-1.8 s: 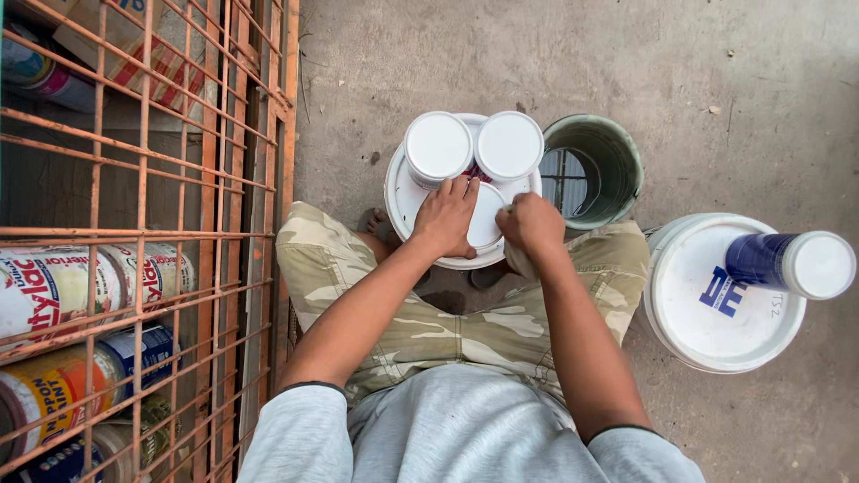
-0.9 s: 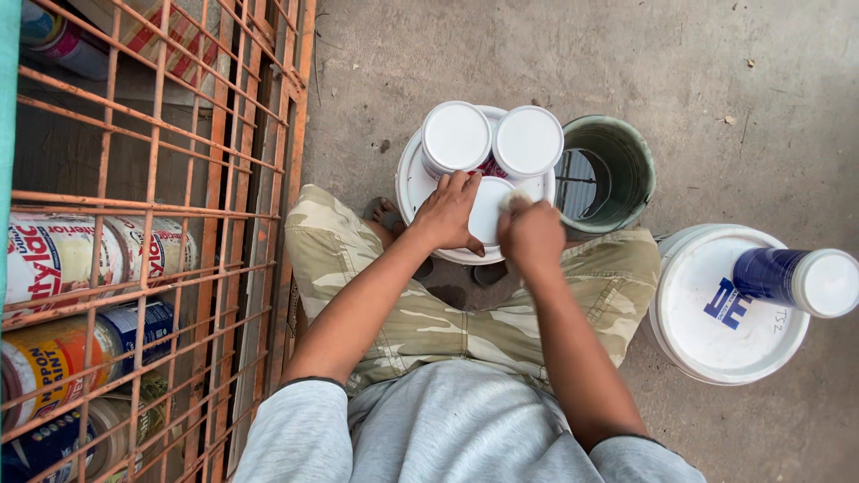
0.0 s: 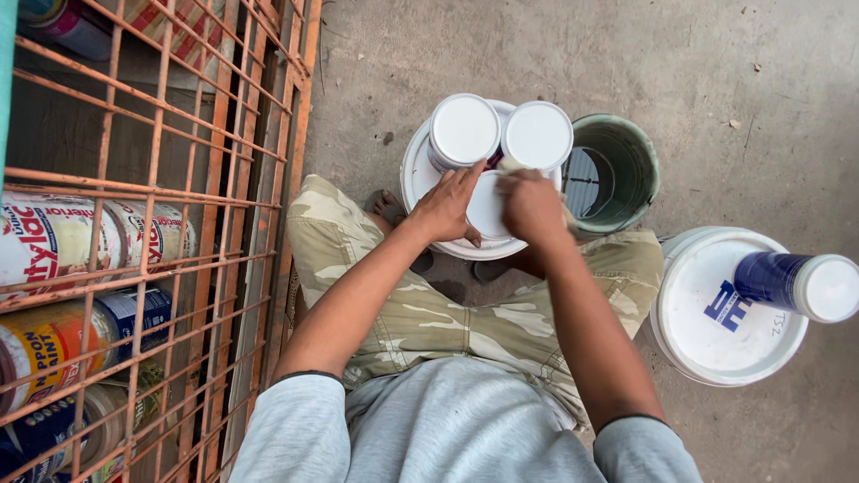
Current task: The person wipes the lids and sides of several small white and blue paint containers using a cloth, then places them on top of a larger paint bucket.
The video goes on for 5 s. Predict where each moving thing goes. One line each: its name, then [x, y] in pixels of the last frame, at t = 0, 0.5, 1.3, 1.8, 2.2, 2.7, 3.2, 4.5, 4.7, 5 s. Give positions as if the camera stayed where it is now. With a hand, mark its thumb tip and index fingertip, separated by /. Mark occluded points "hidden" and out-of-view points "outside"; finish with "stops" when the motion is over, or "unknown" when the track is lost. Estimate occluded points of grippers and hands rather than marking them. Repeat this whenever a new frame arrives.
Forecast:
small blue paint container with white lid: [490, 207] [491, 203] [495, 207] [498, 207] [493, 207] [483, 213] [473, 210] [489, 210] [497, 207] [505, 212]
beige wiping cloth: [514, 176] [542, 187] [591, 205] [548, 230] [522, 206] [493, 189] [486, 176] [507, 185] [500, 207] [564, 196]
left hand: [480, 244]/[484, 160] [477, 245]/[483, 160] [478, 247]/[485, 160] [479, 248]/[490, 167] [469, 244]/[478, 170] [476, 243]/[479, 186] [471, 231]/[474, 191] [481, 245]/[480, 177] [481, 236]/[481, 175] [498, 257]/[509, 176]
right hand: [509, 198]/[501, 191] [492, 212]/[471, 200] [533, 197]/[530, 198] [560, 203]/[543, 181] [496, 246]/[512, 206] [496, 226]/[488, 202] [466, 207]/[474, 188] [502, 199]/[498, 179] [495, 232]/[489, 212] [565, 194]/[571, 183]

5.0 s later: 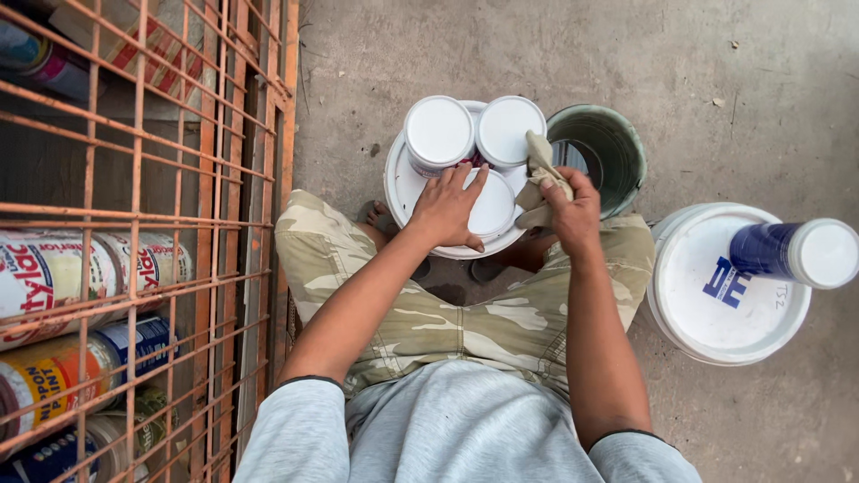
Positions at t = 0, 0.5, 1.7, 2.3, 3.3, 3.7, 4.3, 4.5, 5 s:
small blue paint container with white lid: [485, 205] [478, 213] [475, 222] [484, 218] [476, 209] [475, 220] stops
beige wiping cloth: [541, 184] [510, 202] [465, 194] [463, 207] [471, 202] [477, 192] [479, 200] [499, 186] [507, 189]
left hand: [482, 250]/[484, 169] [480, 251]/[487, 169] [450, 261]/[456, 199] [474, 257]/[451, 191] [459, 254]/[453, 189] [457, 258]/[461, 191] [481, 253]/[454, 188] [464, 265]/[455, 199] [484, 259]/[463, 191]
right hand: [542, 182]/[546, 171] [502, 208]/[507, 192] [456, 211]/[466, 197] [457, 226]/[461, 203] [455, 214]/[457, 205] [473, 196]/[481, 184] [469, 211]/[478, 200] [496, 188]/[506, 186] [508, 182]/[514, 185]

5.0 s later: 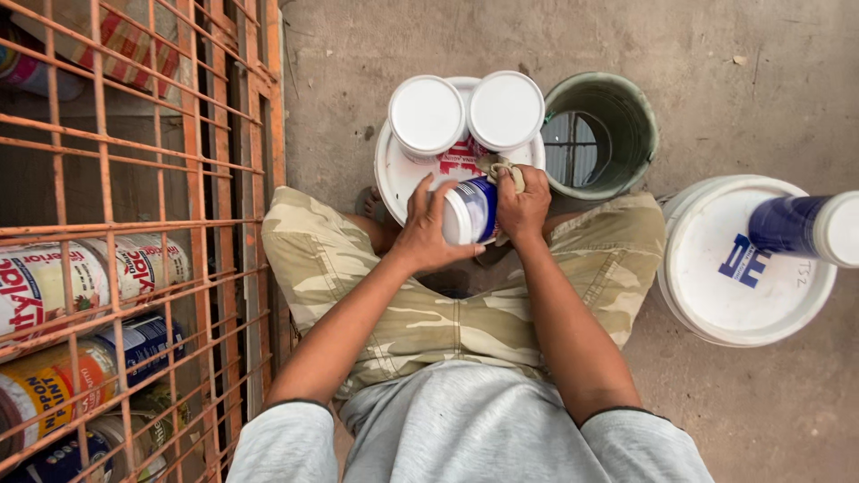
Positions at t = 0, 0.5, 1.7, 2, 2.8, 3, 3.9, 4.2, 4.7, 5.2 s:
beige wiping cloth: [503, 174] [510, 171] [469, 188] [479, 179] [505, 166] [463, 180] [456, 171] [507, 174] [466, 172] [503, 165]
left hand: [480, 252]/[455, 180] [454, 258]/[442, 192] [467, 250]/[455, 187] [455, 242]/[463, 194] [455, 237]/[447, 182] [453, 240]/[448, 198] [457, 242]/[447, 188] [461, 247]/[460, 195] [450, 234]/[449, 185] [452, 245]/[454, 191]
right hand: [504, 167]/[510, 170] [504, 168]/[512, 171] [461, 201]/[470, 193] [467, 189]/[476, 187] [502, 162]/[512, 162] [456, 187]/[467, 184] [446, 184]/[458, 181] [497, 166]/[508, 170] [459, 183]/[466, 184] [499, 159]/[509, 158]

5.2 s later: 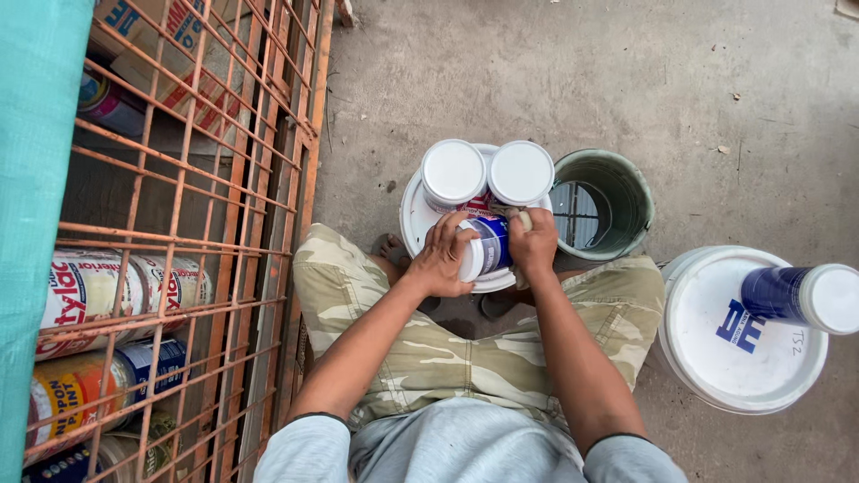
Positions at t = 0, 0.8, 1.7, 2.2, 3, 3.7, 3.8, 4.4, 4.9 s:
beige wiping cloth: [518, 219] [489, 223] [515, 245] [526, 247] [557, 244] [545, 228] [544, 233] [510, 253] [510, 253]
left hand: [469, 286]/[475, 236] [476, 289]/[484, 243] [474, 287]/[480, 224] [500, 260]/[504, 207] [550, 278]/[552, 230] [532, 282]/[544, 231] [535, 276]/[545, 232] [473, 237]/[462, 202] [481, 236]/[469, 206]
right hand: [514, 213]/[523, 213] [483, 227]/[487, 228] [502, 222]/[508, 223] [537, 231]/[539, 221] [554, 233]/[564, 228] [555, 213]/[560, 215] [559, 210]/[560, 212] [511, 213]/[511, 212] [491, 233]/[520, 223]

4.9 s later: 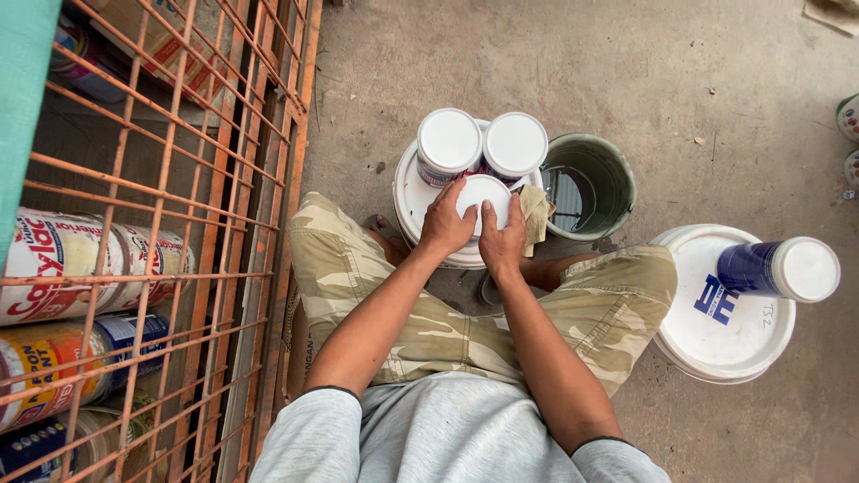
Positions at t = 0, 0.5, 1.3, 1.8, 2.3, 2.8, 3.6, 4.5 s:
small blue paint container with white lid: [482, 207] [485, 173] [452, 118] stops
left hand: [476, 207]/[465, 179] [476, 167]/[455, 131] [445, 101]/[427, 70] [457, 107]/[436, 74] [450, 111]/[428, 75] [443, 106]/[426, 70] [448, 110]/[422, 75] [450, 111]/[422, 76]
right hand: [487, 204]/[514, 196] [504, 157]/[525, 145] [483, 85]/[484, 78] [478, 71]/[480, 67] [479, 89]/[499, 76] [469, 108]/[506, 77] [468, 115]/[502, 85] [466, 122]/[499, 87]

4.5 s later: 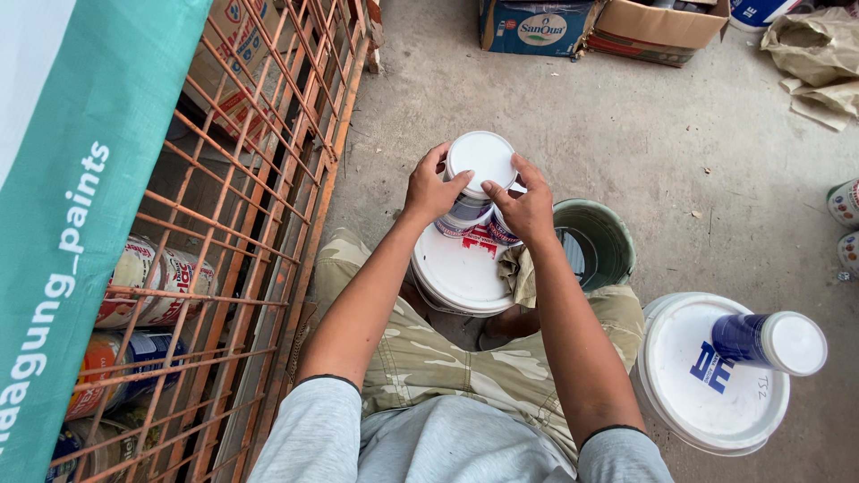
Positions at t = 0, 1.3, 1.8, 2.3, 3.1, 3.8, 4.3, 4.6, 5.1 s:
small blue paint container with white lid: [768, 341] [768, 341] [768, 341] [768, 341] [774, 355] [793, 340] [713, 279] [605, 261] [480, 259]
left hand: [471, 174]/[449, 144] [500, 163]/[488, 130] [681, 203]/[685, 170] outside/[846, 298] [851, 373]/[827, 321] outside/[826, 306] [815, 276]/[737, 244] [655, 254]/[599, 230] [480, 246]/[454, 240]
right hand: [484, 185]/[515, 158] [506, 170]/[529, 147] [689, 205]/[716, 193] [844, 334]/outside [814, 369]/[836, 385] outside [815, 303]/[798, 289] [675, 272]/[660, 255] [515, 246]/[506, 245]

